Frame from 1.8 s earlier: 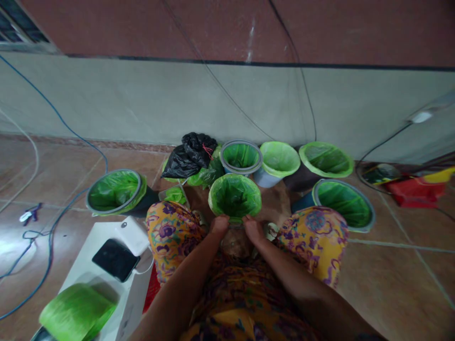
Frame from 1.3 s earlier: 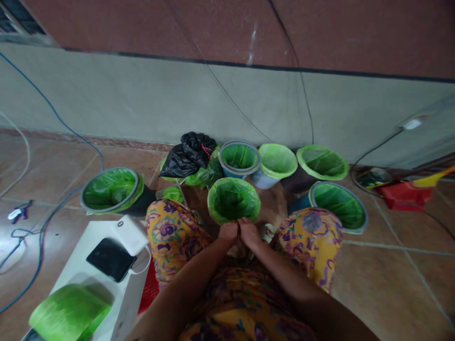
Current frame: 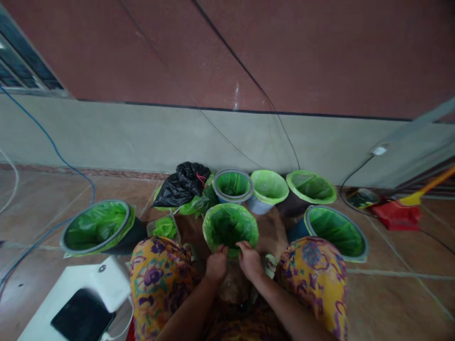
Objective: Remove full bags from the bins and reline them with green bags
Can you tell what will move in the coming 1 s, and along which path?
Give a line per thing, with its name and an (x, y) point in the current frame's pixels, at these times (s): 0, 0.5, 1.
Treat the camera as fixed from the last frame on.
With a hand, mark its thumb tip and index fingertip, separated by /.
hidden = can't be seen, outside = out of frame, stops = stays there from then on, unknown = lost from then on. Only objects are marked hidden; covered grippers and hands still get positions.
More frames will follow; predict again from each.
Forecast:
left hand: (222, 258)/(228, 250) (223, 257)/(229, 243) (220, 242)/(222, 232)

